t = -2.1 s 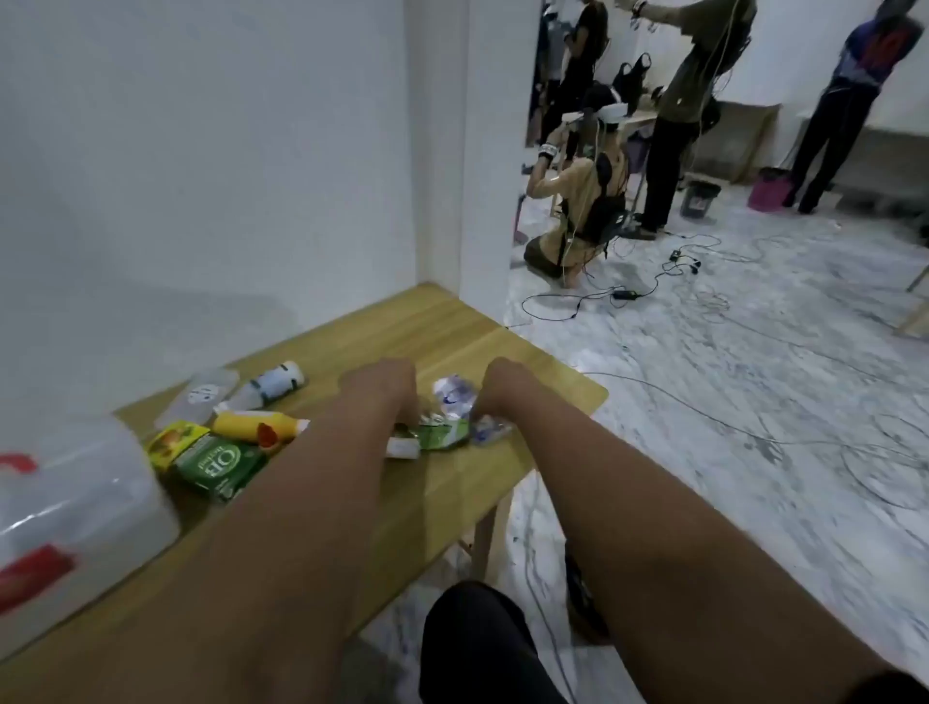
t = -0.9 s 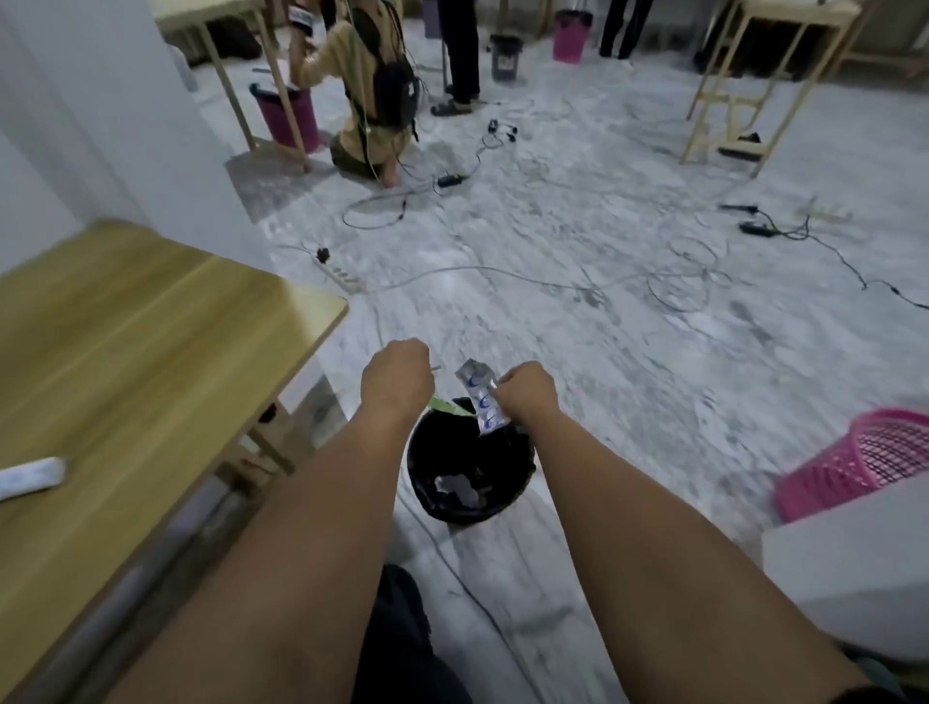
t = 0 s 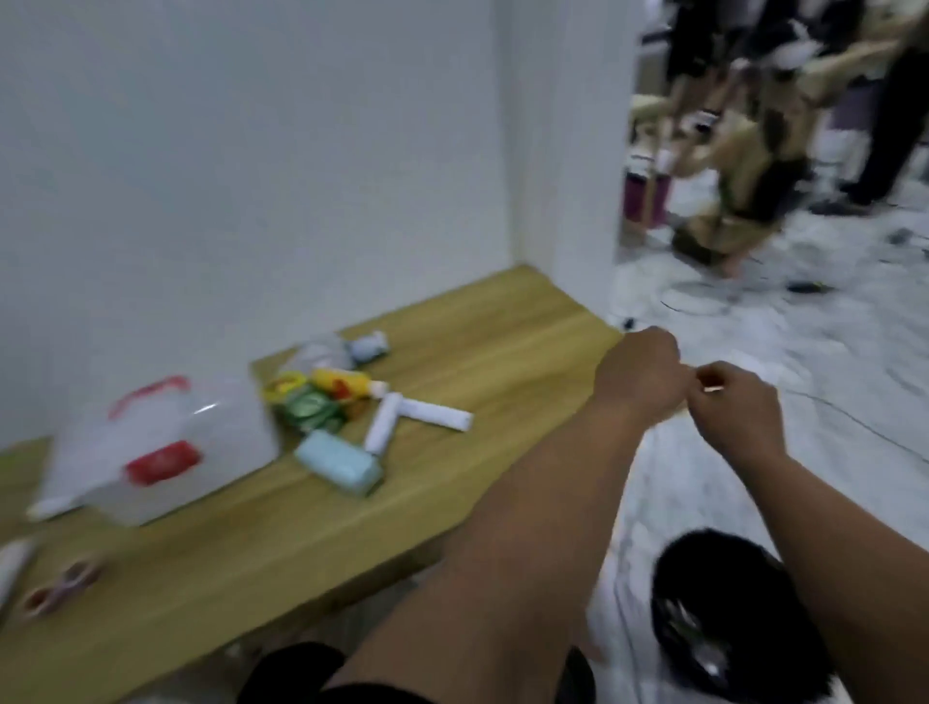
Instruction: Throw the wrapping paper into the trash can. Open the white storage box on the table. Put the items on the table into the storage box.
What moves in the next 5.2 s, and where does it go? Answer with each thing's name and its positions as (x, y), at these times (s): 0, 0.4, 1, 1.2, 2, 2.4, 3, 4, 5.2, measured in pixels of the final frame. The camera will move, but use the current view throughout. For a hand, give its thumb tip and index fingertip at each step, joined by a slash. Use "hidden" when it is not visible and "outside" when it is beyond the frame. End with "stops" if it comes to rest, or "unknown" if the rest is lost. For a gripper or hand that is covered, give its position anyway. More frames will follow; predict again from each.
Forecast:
white storage box with red latch: (163, 450) (163, 450) (162, 457) (164, 454) (175, 456) (180, 452) (195, 447) (182, 452) (195, 446)
left hand: (682, 371)/(669, 368) (296, 339)/(290, 322) (98, 491)/(77, 429) (127, 483)/(75, 422) (139, 502)/(74, 440) (106, 482)/(81, 445) (82, 482)/(60, 454) (111, 470)/(71, 437) (142, 466)/(65, 440)
right hand: (693, 387)/(688, 383) (401, 324)/(403, 304) (162, 487)/(127, 417) (170, 483)/(129, 418) (170, 450)/(170, 439) (106, 379)/(124, 371) (130, 291)/(189, 271) (263, 341)/(259, 330) (277, 418)/(307, 385)

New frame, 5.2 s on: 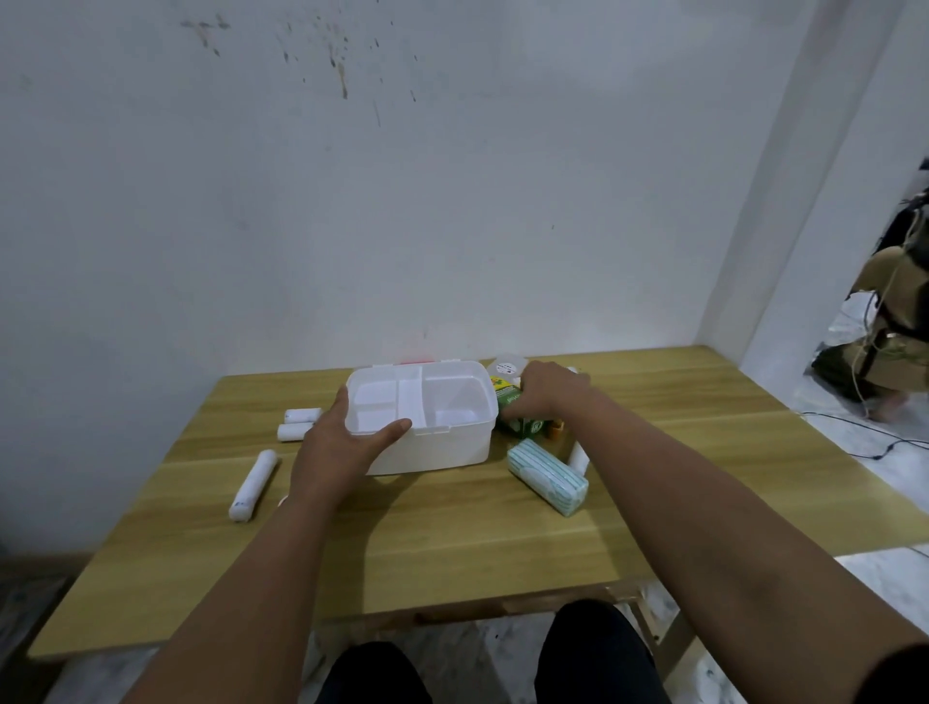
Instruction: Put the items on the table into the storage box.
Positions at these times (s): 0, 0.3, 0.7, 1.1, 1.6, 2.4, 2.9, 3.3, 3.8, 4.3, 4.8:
green and yellow carton: (515, 406) (515, 351) (457, 363) (467, 375) (434, 406) stops
clear plastic container: (507, 369) (507, 369) (507, 369) (507, 369) (507, 369) (507, 369) (507, 369) (496, 375) (496, 342) (447, 381) (430, 403)
right hand: (500, 417)/(525, 396) (527, 357)/(544, 344) (483, 381)/(482, 349) (499, 368)/(481, 349) (451, 417)/(446, 399) (445, 421)/(446, 401) (514, 342)/(505, 340) (511, 380)/(489, 364) (520, 357)/(512, 337) (463, 399)/(465, 364) (430, 426)/(438, 402)

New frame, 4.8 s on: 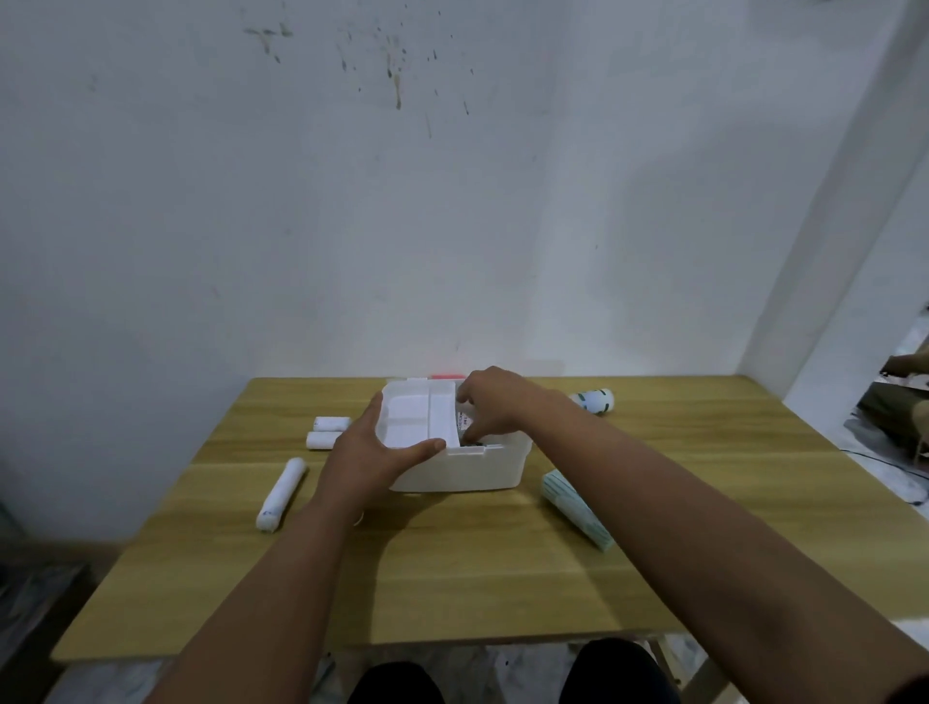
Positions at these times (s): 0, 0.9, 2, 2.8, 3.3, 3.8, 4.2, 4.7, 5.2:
light blue striped pack: (575, 509) (575, 509) (528, 393) hidden hidden hidden hidden hidden hidden
yellow bottle with white cap: (573, 430) (573, 430) (573, 430) (573, 430) (573, 430) (573, 430) (573, 430) (566, 425) (567, 373)
right hand: (464, 445)/(472, 420) (514, 379)/(503, 373) (538, 406)/(521, 375) (490, 442)/(490, 434) (478, 437)/(484, 429) (499, 395)/(493, 392) (573, 417)/(588, 401) (568, 459)/(583, 429) (557, 387)/(581, 358)

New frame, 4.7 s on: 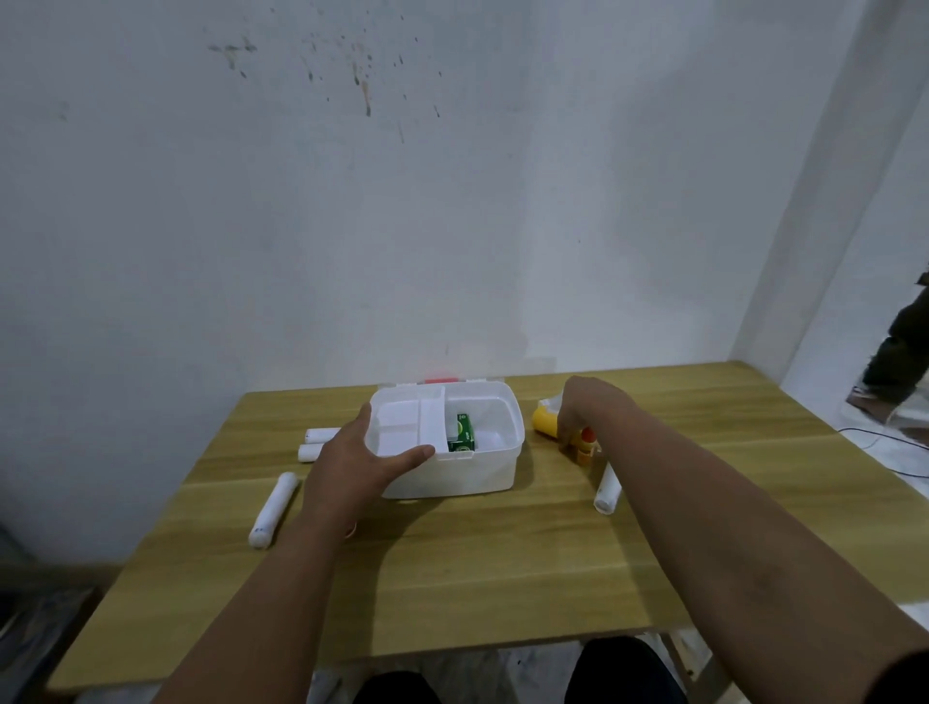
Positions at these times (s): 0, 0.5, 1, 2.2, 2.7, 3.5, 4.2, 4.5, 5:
yellow bottle with white cap: (556, 424) (550, 373) (479, 400) (480, 421) stops
white bottle with green label: (581, 404) (581, 404) hidden (593, 426) (592, 371) (494, 408) (497, 423) stops
small orange bottle with red cap: (586, 447) (586, 447) (586, 447) (586, 447) (586, 447) (586, 447) (586, 447) (586, 447) (572, 417)
right hand: (560, 458)/(575, 426) (543, 387)/(566, 356) (481, 408)/(481, 370) (607, 421)/(579, 414) (593, 394)/(598, 372) (488, 420)/(491, 389) (474, 405)/(483, 384) (570, 395)/(568, 385) (576, 418)/(578, 403)

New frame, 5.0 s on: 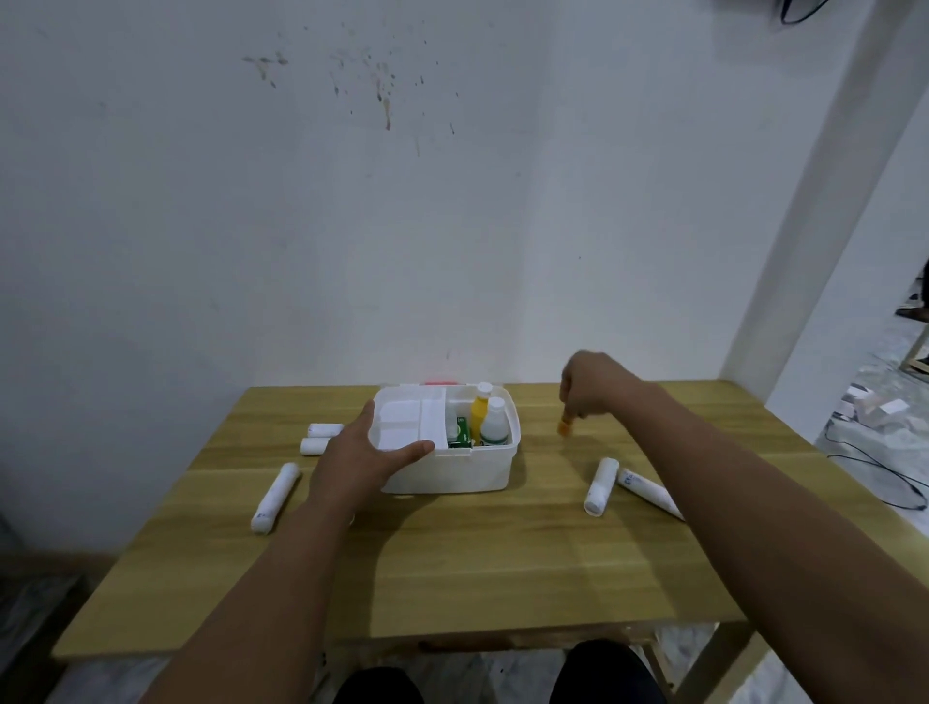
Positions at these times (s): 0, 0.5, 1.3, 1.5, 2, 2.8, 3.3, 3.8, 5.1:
small orange bottle with red cap: (566, 421) (466, 412) (468, 435) stops
pair of long white rolls: (626, 489) (626, 489) (626, 489) (626, 489) (626, 489) (599, 457) (519, 389) (506, 411) (498, 431)
right hand: (569, 423)/(573, 409) (470, 403)/(465, 389) (472, 430)/(465, 426) (475, 411)/(469, 404) (585, 441)/(631, 435) (559, 439)/(579, 448) (491, 381)/(512, 365) (485, 423)/(503, 388) (506, 416)/(492, 406)

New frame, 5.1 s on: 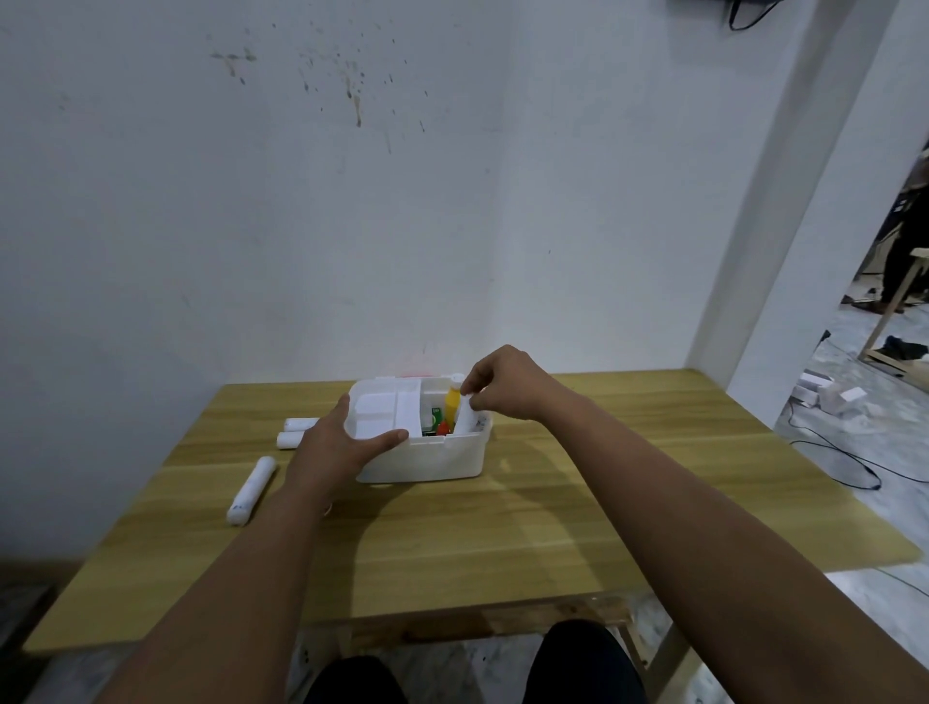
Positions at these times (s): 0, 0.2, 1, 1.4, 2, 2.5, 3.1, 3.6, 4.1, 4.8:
pair of long white rolls: (467, 415) (461, 420) (464, 397) (464, 397) (464, 397) (464, 397) hidden hidden hidden hidden
pair of short white rolls: (295, 433) (295, 433) (295, 433) (299, 432) (305, 431) (312, 436) (330, 371) (384, 393) (374, 399) (374, 399)
long white roll: (251, 489) (251, 489) (251, 489) (251, 489) (251, 489) (251, 489) (251, 489) (251, 489) (251, 489) (287, 419)
left hand: (406, 431)/(351, 393) (407, 431)/(352, 393) (407, 431)/(356, 393) (348, 398)/(335, 404) (304, 440)/(313, 406) (315, 440)/(326, 421) (346, 388)/(320, 374) (383, 402)/(376, 395) (291, 400)/(295, 389) (293, 410)/(281, 380)
right hand: (478, 404)/(465, 394) (471, 419)/(460, 418) (440, 385)/(473, 365) (436, 392)/(466, 370) (438, 393)/(466, 367) (438, 395)/(466, 368) (441, 400)/(461, 370) stops

